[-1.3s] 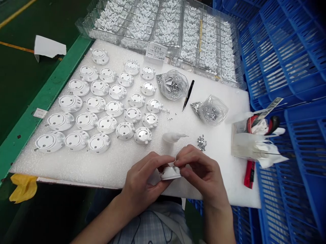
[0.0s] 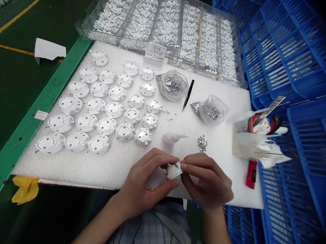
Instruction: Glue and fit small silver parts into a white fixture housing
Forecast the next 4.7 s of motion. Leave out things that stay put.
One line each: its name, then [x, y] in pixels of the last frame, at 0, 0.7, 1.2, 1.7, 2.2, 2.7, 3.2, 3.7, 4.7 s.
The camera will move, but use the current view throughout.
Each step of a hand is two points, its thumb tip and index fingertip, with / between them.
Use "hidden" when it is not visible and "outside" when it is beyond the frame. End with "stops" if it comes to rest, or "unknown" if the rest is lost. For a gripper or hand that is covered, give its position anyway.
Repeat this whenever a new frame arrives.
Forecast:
white round fixture housing: [174, 171] [174, 171] [175, 174] [175, 173] [174, 173] [174, 173] [176, 178] stops
left hand: [181, 182]/[181, 163] [176, 181]/[184, 163] [176, 185]/[183, 167] [177, 182]/[183, 165] [177, 183]/[183, 164] [177, 185]/[182, 161] [176, 191]/[184, 171] [175, 196]/[183, 171] [174, 191]/[183, 171]
right hand: [181, 169]/[179, 167] [182, 168]/[181, 167] [181, 170]/[185, 174] [181, 170]/[183, 171] [182, 169]/[180, 168] [183, 169]/[180, 170] [184, 171]/[183, 174] [182, 175]/[185, 175] [182, 175]/[185, 175]

